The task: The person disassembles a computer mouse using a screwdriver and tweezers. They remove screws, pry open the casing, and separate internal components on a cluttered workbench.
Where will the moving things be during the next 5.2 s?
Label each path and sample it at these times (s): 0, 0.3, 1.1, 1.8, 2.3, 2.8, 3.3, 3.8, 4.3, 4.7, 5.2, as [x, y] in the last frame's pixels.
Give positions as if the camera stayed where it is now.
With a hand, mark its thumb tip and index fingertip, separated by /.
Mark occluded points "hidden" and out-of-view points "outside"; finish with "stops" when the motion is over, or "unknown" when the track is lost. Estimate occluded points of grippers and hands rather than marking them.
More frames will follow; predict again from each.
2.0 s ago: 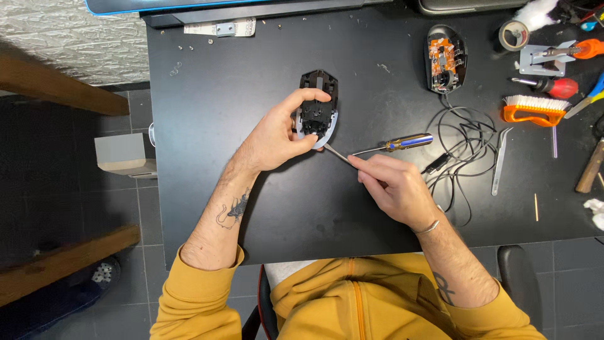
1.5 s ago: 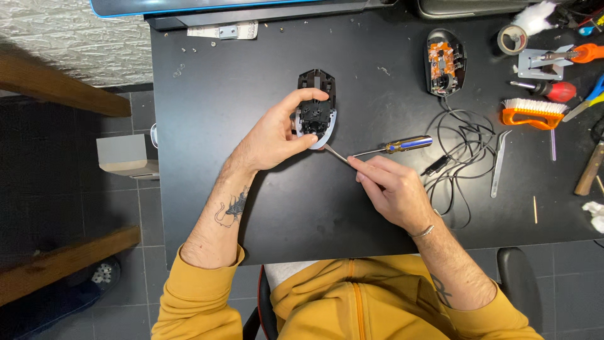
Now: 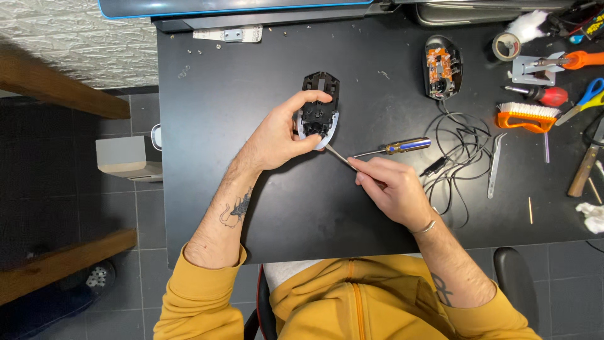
black mouse top shell: [318, 107] [310, 98] [314, 101] [344, 109] [332, 115] [337, 131] [327, 128] [326, 131] [328, 135] stops
white U-shaped plastic strip: [323, 143] [318, 135] [321, 138] [309, 102] [305, 93] [322, 101] [329, 101] [327, 103] [329, 108] stops
red-handled flat screwdriver: [353, 164] [355, 161] [377, 114] [389, 96] [378, 108] [369, 110] [358, 112] stops
blue and yellow screwdriver: [393, 148] [393, 148] [416, 116] stops
left hand: [315, 138]/[329, 98] [314, 131]/[321, 88] [316, 131]/[324, 86] [323, 122]/[314, 97] [318, 108]/[312, 91] [331, 126]/[330, 90] [323, 113]/[325, 90] [321, 114]/[318, 95] [323, 120]/[319, 102] stops
right hand: [362, 174]/[348, 161] [364, 170]/[353, 158] [379, 126]/[373, 113] [354, 114]/[362, 105] [339, 125]/[348, 119] [348, 115]/[344, 111] [345, 124]/[341, 113] [344, 124]/[342, 110] [342, 126]/[341, 116] [343, 130]/[340, 121] [338, 130]/[339, 120]

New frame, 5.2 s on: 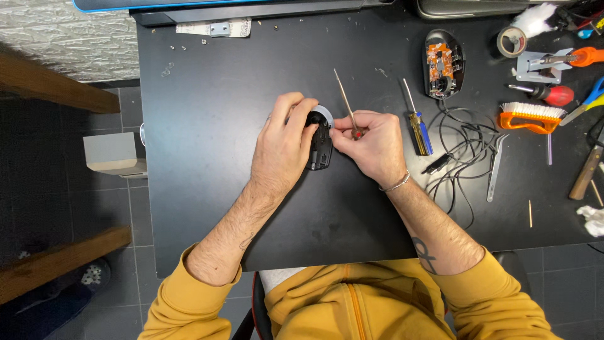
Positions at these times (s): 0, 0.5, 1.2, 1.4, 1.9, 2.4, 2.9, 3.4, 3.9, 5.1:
white U-shaped plastic strip: [322, 110] [317, 110] [316, 109] [318, 109] [321, 98] [333, 83] [327, 89] [322, 82] [333, 92] [235, 59]
red-handled flat screwdriver: [351, 113] [346, 115] [347, 111] [343, 114] [351, 108] [369, 98] [365, 105] [370, 106] [372, 107] [377, 111]
left hand: [313, 125]/[314, 103] [307, 126]/[309, 103] [309, 127]/[311, 101] [308, 126]/[309, 95] [308, 128]/[303, 101] [318, 128]/[310, 101] [298, 105]/[303, 99] [291, 101]/[292, 91] [295, 105]/[292, 93] [216, 84]/[216, 76]
right hand: [333, 132]/[334, 122] [329, 132]/[329, 123] [329, 131]/[330, 123] [329, 133]/[332, 133] [333, 124]/[335, 124] [343, 109]/[347, 110] [337, 117]/[341, 114] [339, 119]/[341, 118] [343, 119]/[342, 117] [360, 101]/[351, 119]

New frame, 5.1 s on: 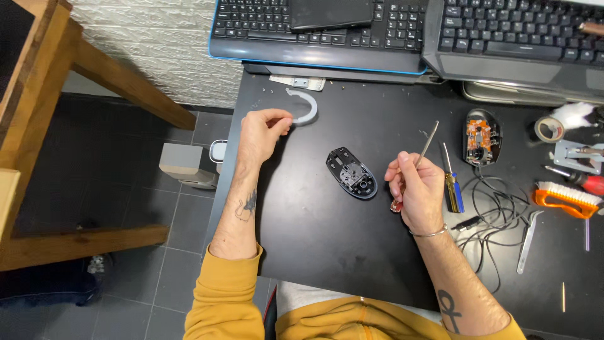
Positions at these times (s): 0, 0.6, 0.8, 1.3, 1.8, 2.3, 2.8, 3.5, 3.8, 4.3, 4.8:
black mouse top shell: [351, 173] [351, 173] [351, 173] [351, 173] [351, 173] [354, 178] [355, 171] [364, 165] [366, 162] [369, 167] [368, 179]
white U-shaped plastic strip: [310, 106] [295, 108] [294, 111] [291, 108] [286, 104] [288, 113] stops
left hand: [289, 121]/[291, 115] [273, 118]/[275, 112] [269, 116]/[271, 109] [292, 124]/[285, 117] [289, 118]/[282, 114] [365, 195]/[369, 155] [354, 193]/[366, 157] [370, 170]/[378, 155] [364, 160]/[382, 154] [376, 177]/[382, 150] [369, 165]/[390, 160]
right hand: [403, 153]/[393, 167] [400, 153]/[392, 166] [398, 154]/[391, 167] [399, 154]/[392, 166] [401, 154]/[393, 166] [419, 157]/[415, 148] [405, 156]/[404, 140] [395, 163]/[386, 172] [393, 166]/[389, 155] [390, 168]/[392, 155] [392, 164]/[391, 161]

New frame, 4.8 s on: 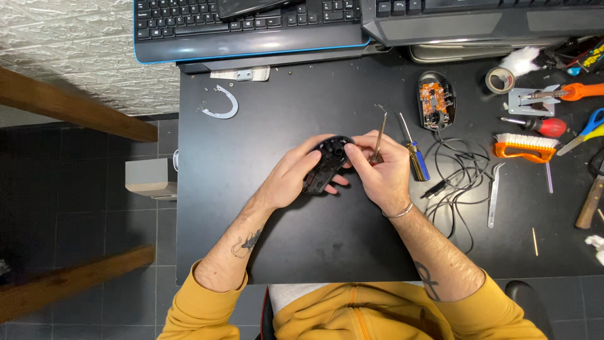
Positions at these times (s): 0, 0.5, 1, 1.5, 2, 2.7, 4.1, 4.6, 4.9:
black mouse top shell: [327, 164] [327, 165] [324, 167] [326, 171] [327, 171] [332, 173] [299, 149] stops
red-handled flat screwdriver: [378, 144] [376, 140] [369, 149] [365, 149] [358, 152] [366, 144] [326, 155] stops
left hand: [320, 152]/[342, 141] [321, 155]/[342, 146] [317, 151]/[333, 139] [316, 155]/[326, 140] [319, 157]/[326, 143] [320, 159]/[329, 144] [289, 128]/[313, 110] [296, 128]/[317, 117] [295, 127]/[317, 119]
right hand: [346, 145]/[345, 142] [346, 144]/[345, 144] [346, 149]/[345, 147] [344, 150]/[344, 148] [341, 149]/[336, 143] [343, 146]/[338, 142] [336, 165]/[320, 153] stops

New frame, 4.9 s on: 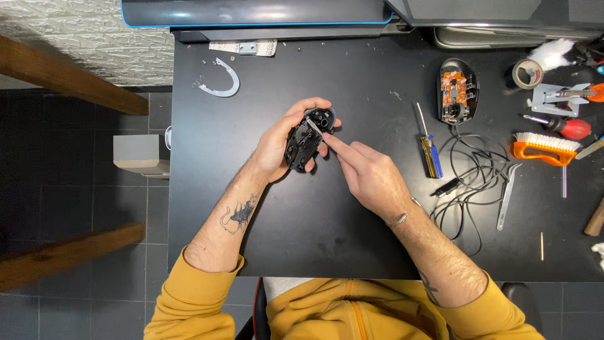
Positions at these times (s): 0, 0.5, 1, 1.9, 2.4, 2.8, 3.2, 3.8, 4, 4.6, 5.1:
left hand: [303, 113]/[327, 105] [306, 116]/[330, 105] [304, 115]/[329, 106] [305, 111]/[330, 107] [303, 109]/[328, 105] [309, 121]/[329, 107] [314, 131]/[330, 104] [319, 128]/[333, 106] stops

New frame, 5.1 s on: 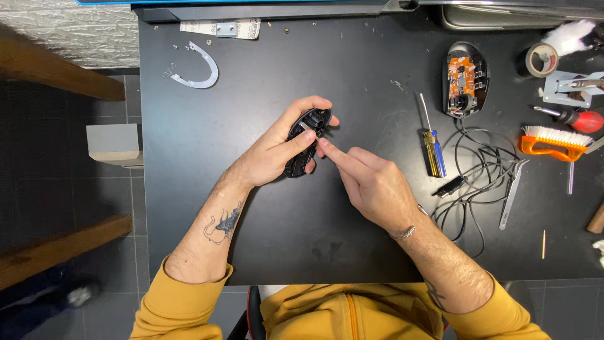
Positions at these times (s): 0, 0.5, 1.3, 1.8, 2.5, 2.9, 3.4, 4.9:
black mouse top shell: [306, 142] [306, 141] [304, 143] [305, 142] [306, 138] [305, 136] [297, 130] [305, 140]
left hand: [312, 131]/[327, 106] [313, 132]/[328, 106] [297, 114]/[329, 105] [304, 116]/[330, 104] [326, 135]/[325, 103] [326, 136]/[323, 102] [276, 101]/[307, 85] [304, 113]/[322, 100]
right hand: [344, 162]/[323, 145] [344, 161]/[320, 144] [342, 162]/[319, 143] [342, 161]/[319, 143] [341, 162]/[320, 149] [341, 161]/[320, 149] [344, 158]/[321, 141] [346, 152]/[327, 129]

